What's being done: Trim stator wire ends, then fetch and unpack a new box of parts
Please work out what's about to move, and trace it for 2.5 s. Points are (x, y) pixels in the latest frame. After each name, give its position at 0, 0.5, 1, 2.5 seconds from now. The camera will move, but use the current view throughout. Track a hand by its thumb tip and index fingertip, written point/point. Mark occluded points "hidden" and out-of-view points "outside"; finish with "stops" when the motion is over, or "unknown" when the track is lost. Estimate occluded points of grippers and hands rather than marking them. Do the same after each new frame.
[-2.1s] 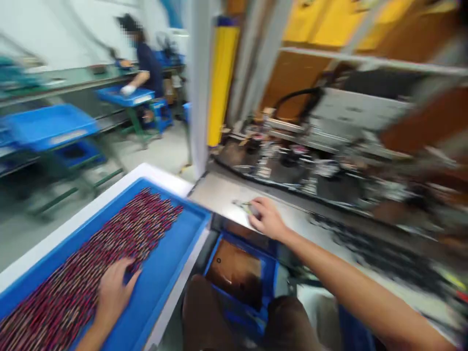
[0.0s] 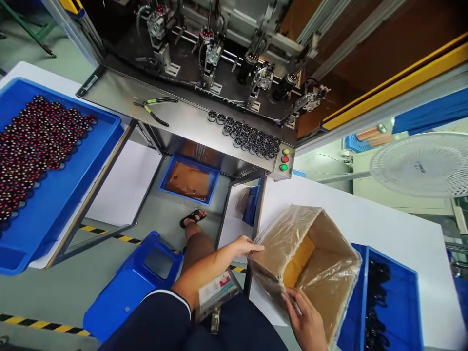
plastic-lined cardboard box: (307, 268) (301, 281) (285, 271) (303, 266)
right hand: (286, 298)/(285, 291) (273, 318)/(271, 316) (254, 304)/(256, 307) (277, 312)/(276, 311)

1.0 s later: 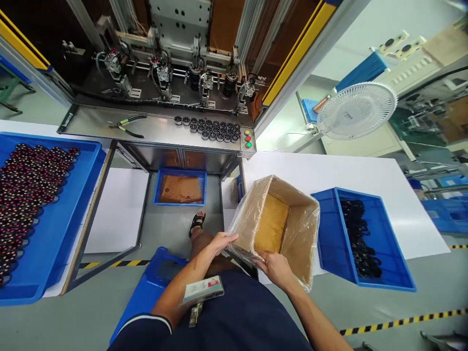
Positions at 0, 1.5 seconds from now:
plastic-lined cardboard box: (276, 229) (287, 219)
left hand: (237, 236)/(236, 242) (248, 207)/(243, 208)
right hand: (255, 259)/(259, 263) (277, 261)/(277, 262)

